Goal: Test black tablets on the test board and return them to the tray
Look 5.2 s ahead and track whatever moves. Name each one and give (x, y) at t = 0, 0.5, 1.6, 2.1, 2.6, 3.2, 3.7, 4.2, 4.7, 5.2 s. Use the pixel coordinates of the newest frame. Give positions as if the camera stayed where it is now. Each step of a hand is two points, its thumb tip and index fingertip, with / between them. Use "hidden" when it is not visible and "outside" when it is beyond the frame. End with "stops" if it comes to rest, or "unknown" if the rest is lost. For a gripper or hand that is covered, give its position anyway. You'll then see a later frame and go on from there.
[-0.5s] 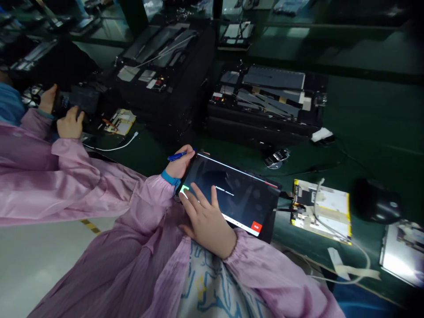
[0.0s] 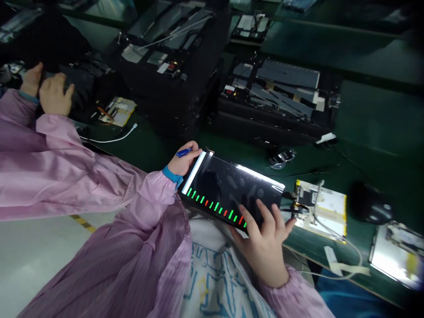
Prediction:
black tablet: (232, 194) (231, 192) (242, 187) (243, 185) (234, 188) (234, 191) (234, 191) (237, 190) (240, 190) (257, 185)
blue pen: (185, 152) (187, 152) (184, 147) (187, 144) (186, 149) (188, 147) (189, 149) (191, 147) (187, 148) (193, 141)
right hand: (232, 223)/(239, 208) (233, 223)/(236, 213) (312, 190)/(309, 183) (302, 188)/(297, 186) (301, 188)/(297, 187) (302, 190)/(298, 191) (301, 192)/(301, 190) (268, 222)/(288, 199) (267, 220)/(291, 193) (274, 219)/(306, 190)

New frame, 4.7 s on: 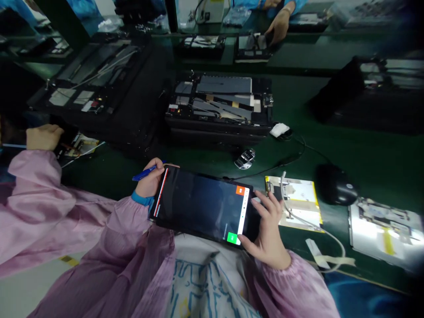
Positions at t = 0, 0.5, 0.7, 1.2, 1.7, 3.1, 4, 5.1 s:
black tablet: (204, 206) (216, 204) (216, 202) (214, 204) (213, 203) (204, 201) (201, 200) (201, 199)
blue pen: (146, 173) (149, 166) (152, 165) (151, 167) (151, 168) (148, 169) (144, 167) (144, 167)
right hand: (237, 230)/(251, 199) (243, 228)/(262, 193) (242, 229)/(263, 193) (240, 229)/(258, 192) (238, 229)/(253, 194) unknown

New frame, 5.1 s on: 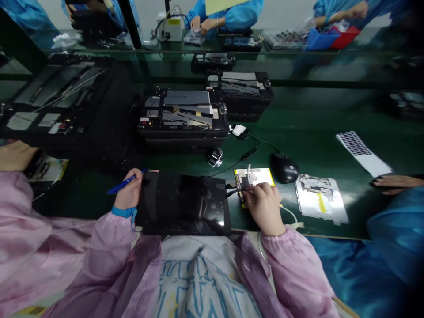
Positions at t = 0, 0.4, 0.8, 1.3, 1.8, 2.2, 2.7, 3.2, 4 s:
black tablet: (184, 204) (185, 208) (184, 210) (192, 214) (188, 208) (186, 202) (187, 207) stops
blue pen: (125, 183) (126, 187) (117, 207) (116, 245) (131, 241) (166, 221) (187, 222) (170, 214) (191, 234)
left hand: (142, 178)/(138, 177) (145, 181)/(137, 182) (139, 192)/(126, 194) (141, 235)/(123, 246) (150, 239)/(145, 235) (178, 217)/(188, 224) (208, 226)/(210, 229) (195, 211)/(193, 214) (206, 233)/(208, 234)
right hand: (246, 191)/(246, 191) (244, 192)/(245, 194) (232, 202)/(236, 198) (242, 224)/(232, 216) (216, 216)/(215, 200) (195, 224)/(190, 213) (221, 166)/(220, 171) (220, 209)/(214, 211) (221, 207)/(216, 211)

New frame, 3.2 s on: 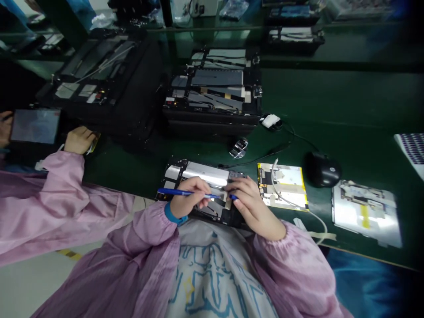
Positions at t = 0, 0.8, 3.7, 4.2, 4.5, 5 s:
black tablet: (213, 91) (213, 91) (204, 104) (192, 115) (207, 128) (198, 201)
blue pen: (184, 193) (202, 216) hidden hidden (63, 231) (162, 182)
left hand: (209, 194)/(207, 197) (217, 218)/(219, 219) unknown
right hand: (236, 197)/(228, 198) (236, 196)/(230, 198) (237, 90)/(247, 81) (229, 135)/(243, 135) (251, 149)/(263, 137) (219, 216)/(240, 193)

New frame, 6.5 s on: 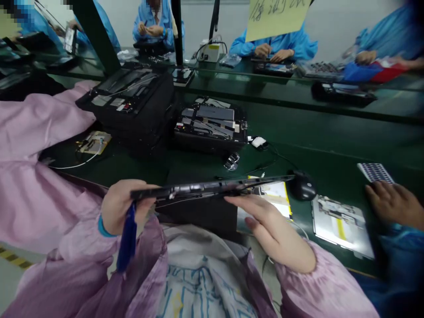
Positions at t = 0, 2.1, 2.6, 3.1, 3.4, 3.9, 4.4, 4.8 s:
black tablet: (195, 189) (207, 202) (210, 198) (211, 194) (201, 193) (206, 196) stops
blue pen: (128, 235) (156, 176) (173, 187) (192, 198) (227, 232) (267, 187) (265, 172) (267, 181)
left hand: (156, 195)/(157, 192) (175, 183)/(176, 177) unknown
right hand: (243, 216)/(225, 201) (252, 201)/(265, 180) unknown

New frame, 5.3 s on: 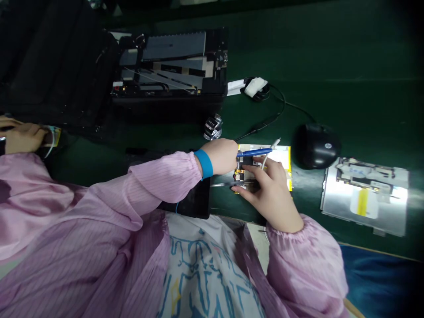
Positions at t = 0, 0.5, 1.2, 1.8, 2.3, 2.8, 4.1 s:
blue pen: (254, 152) (255, 152) (256, 157) (265, 186) (261, 184) (251, 163) (250, 166)
left hand: (233, 158)/(229, 159) (234, 159)/(230, 159) (236, 161)/(233, 161) (246, 184)/(236, 181) (243, 194)/(242, 183) (235, 174)/(228, 172) (229, 170)/(229, 173)
right hand: (234, 185)/(242, 167) (233, 186)/(242, 168) (233, 185)/(238, 167) (263, 188)/(259, 169) (264, 188)/(258, 187) (246, 188)/(249, 177) (249, 188)/(241, 174)

